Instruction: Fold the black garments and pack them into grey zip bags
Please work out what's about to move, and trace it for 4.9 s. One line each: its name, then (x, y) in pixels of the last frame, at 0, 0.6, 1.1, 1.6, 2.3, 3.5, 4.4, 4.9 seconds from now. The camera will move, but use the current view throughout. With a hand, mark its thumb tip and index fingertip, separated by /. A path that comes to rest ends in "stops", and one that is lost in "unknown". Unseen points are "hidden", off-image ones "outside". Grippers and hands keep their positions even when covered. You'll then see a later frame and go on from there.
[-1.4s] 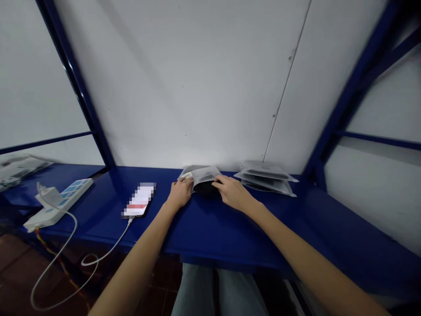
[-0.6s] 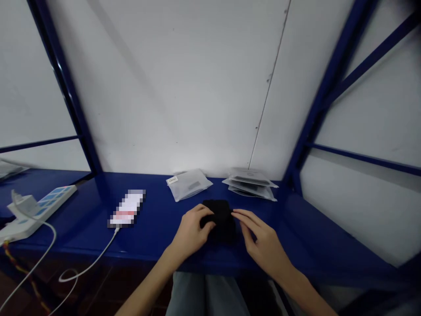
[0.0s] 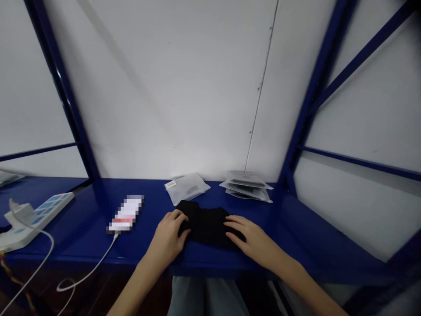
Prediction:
black garment: (205, 225) (205, 221) (209, 234) (206, 232) (213, 234) (212, 227) (205, 220) (204, 224)
left hand: (185, 227)/(189, 221) (170, 219)/(177, 213) (175, 229)/(187, 223) (194, 193)/(194, 194) (188, 209)/(195, 210) (178, 220)/(177, 223) (174, 210)/(181, 194) (194, 225)/(193, 217)
right hand: (229, 232)/(223, 224) (241, 214)/(242, 215) (247, 227)/(240, 219) (226, 189)/(227, 193) (239, 206)/(236, 207) (250, 220)/(250, 219) (191, 224)/(185, 218) (208, 228)/(202, 223)

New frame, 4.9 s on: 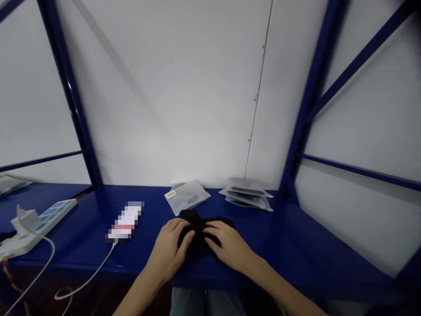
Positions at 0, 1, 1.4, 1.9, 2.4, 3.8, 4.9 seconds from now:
black garment: (202, 232) (206, 228) (212, 233) (221, 219) (201, 216) (194, 215) (197, 211)
grey zip bag: (187, 197) (187, 197) (187, 197) (189, 200) (183, 203) (201, 199) (204, 197)
left hand: (192, 233)/(192, 225) (212, 253)/(220, 240) (207, 236)/(219, 228) (178, 210)/(183, 208) (188, 218)/(188, 220) (184, 207)/(185, 209) (199, 201)/(201, 202)
right hand: (207, 237)/(201, 231) (233, 241)/(219, 215) (225, 237)/(205, 218) (236, 227)/(218, 210) (209, 218)/(196, 206) (209, 219)/(193, 205) (200, 216)/(192, 210)

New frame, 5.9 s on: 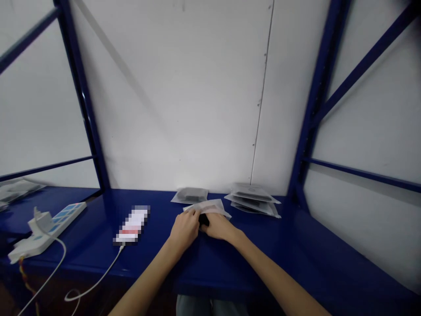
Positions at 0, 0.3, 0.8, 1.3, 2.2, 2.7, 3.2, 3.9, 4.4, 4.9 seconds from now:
grey zip bag: (209, 209) (208, 210) (207, 213) (210, 212) (205, 214) (199, 212) (224, 186) (239, 186) stops
left hand: (195, 219)/(199, 216) (197, 224)/(205, 216) (193, 229)/(196, 217) (193, 228)/(197, 230) (178, 220)/(183, 225) (167, 217)/(173, 219) (180, 217)/(187, 203) (182, 204)/(187, 201) (186, 205)/(189, 202) (193, 208)/(194, 202)
right hand: (202, 224)/(197, 214) (199, 222)/(194, 218) (200, 227)/(192, 225) (199, 230)/(192, 224) (198, 223)/(191, 224) (222, 215)/(216, 211) (240, 189)/(235, 183) (231, 191)/(231, 183) (212, 205)/(206, 197) (205, 203)/(203, 203)

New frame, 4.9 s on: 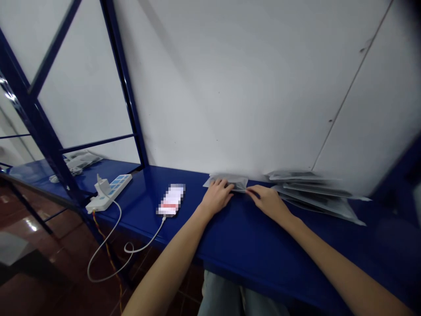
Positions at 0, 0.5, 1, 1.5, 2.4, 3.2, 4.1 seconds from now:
black garment: hidden hidden hidden (236, 193) (241, 197) (274, 225) (256, 225)
grey zip bag: (228, 183) (230, 183) (235, 183) (243, 184) (241, 187) (261, 192) (261, 192)
left hand: (233, 194)/(234, 188) (240, 196)/(242, 193) (208, 184)/(213, 185) (223, 187)/(224, 190) (223, 193)/(227, 192) (281, 242)/(284, 233) (204, 211)/(200, 190)
right hand: (248, 191)/(245, 191) (245, 193)/(241, 194) (258, 188)/(253, 189) (259, 190)/(256, 189) (259, 199)/(250, 202) (301, 228)/(291, 208) (323, 254)/(310, 230)

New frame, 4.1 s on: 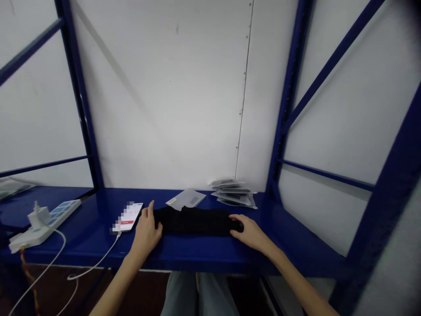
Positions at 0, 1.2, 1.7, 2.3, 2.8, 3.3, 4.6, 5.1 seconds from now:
black garment: (196, 221) (202, 232) (201, 228) (206, 229) (199, 226) (203, 221) (203, 220) (199, 219)
left hand: (158, 219)/(154, 201) (185, 201)/(188, 202) (186, 202)/(185, 199) (175, 214)/(188, 218) (172, 250)/(179, 238) (170, 219)/(171, 215) (195, 230)/(203, 220) (182, 221)/(180, 211)
right hand: (233, 230)/(228, 217) (221, 201)/(219, 206) (217, 203)/(218, 202) (232, 213)/(223, 214) (242, 249)/(235, 237) (233, 217)/(230, 215) (201, 208)/(199, 207) (204, 212)/(200, 215)

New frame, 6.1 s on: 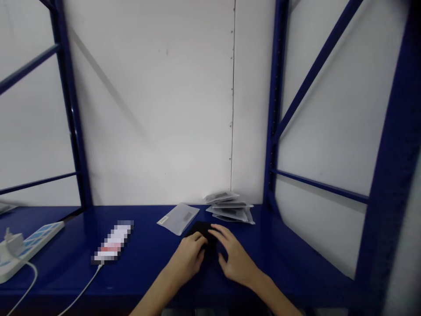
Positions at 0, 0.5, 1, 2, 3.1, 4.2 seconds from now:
black garment: (206, 236) (202, 234) (208, 224) (182, 230) (185, 232) (181, 233)
grey zip bag: (178, 219) (178, 219) (175, 216) (178, 215) (176, 214) (187, 213)
left hand: (202, 250)/(211, 246) (200, 231)/(207, 229) (173, 227)/(175, 228) (174, 227)/(177, 230) (179, 221)/(183, 223) (171, 226)/(178, 222)
right hand: (225, 256)/(209, 231) (209, 239)/(198, 228) (220, 229)/(209, 216) (190, 236)/(179, 224) (195, 232)/(183, 223) (192, 235)/(179, 222)

